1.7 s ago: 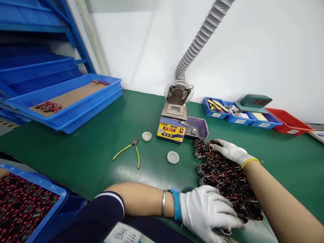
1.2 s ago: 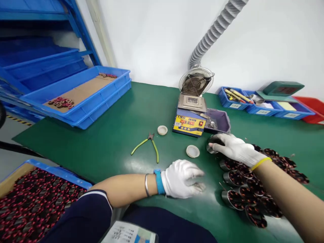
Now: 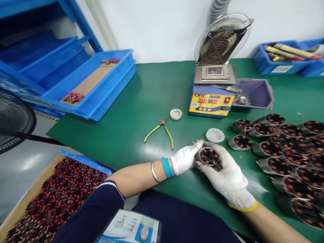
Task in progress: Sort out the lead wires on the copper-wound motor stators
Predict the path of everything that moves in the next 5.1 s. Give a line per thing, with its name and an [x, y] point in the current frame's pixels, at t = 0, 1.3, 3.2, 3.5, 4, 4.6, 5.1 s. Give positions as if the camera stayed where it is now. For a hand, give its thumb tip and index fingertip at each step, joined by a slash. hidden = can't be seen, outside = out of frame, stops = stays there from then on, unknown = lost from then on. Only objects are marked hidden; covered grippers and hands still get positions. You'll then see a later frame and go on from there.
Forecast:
copper-wound motor stator: [208, 157] [223, 166] [233, 171] [227, 167] [217, 164] [215, 181] [228, 177]
right hand: [197, 160]/[204, 143] [228, 155]/[209, 153] [221, 177]/[227, 156] [226, 169]/[219, 152] [215, 163]/[206, 148] [226, 188]/[195, 164] [236, 156]/[211, 156]

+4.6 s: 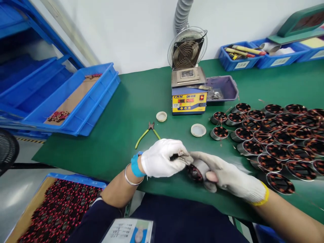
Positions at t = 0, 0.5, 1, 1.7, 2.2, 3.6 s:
copper-wound motor stator: [198, 171] [208, 165] [209, 151] [203, 156] [212, 151] [206, 166]
left hand: [184, 159]/[184, 162] [185, 156]/[189, 159] [186, 152]/[188, 154] [179, 142]/[176, 148] [195, 150]/[186, 153] [184, 159]/[183, 165]
right hand: [204, 175]/[182, 159] [211, 145]/[195, 150] [225, 149]/[204, 148] [208, 145]/[199, 143] [211, 156]/[215, 141] [205, 152]/[190, 156]

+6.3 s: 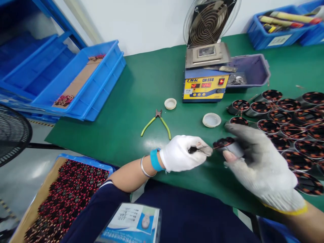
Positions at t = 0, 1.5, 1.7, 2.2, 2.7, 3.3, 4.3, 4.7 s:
copper-wound motor stator: [227, 148] [222, 146] [218, 143] [207, 161] [224, 169] [221, 153] [222, 154] [228, 144]
left hand: [204, 152]/[206, 154] [200, 158]/[197, 160] [194, 157]/[196, 162] [189, 157]/[188, 162] [187, 156]/[185, 164] [199, 140]/[195, 143] [192, 147]/[196, 149] [178, 142]/[184, 141]

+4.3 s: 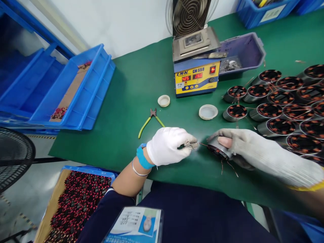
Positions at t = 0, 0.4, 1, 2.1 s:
copper-wound motor stator: [221, 148] [225, 136] [233, 118] [209, 110]
left hand: [189, 145]/[194, 146] [173, 142]/[179, 140] [193, 136]/[188, 109] [195, 131]/[186, 109]

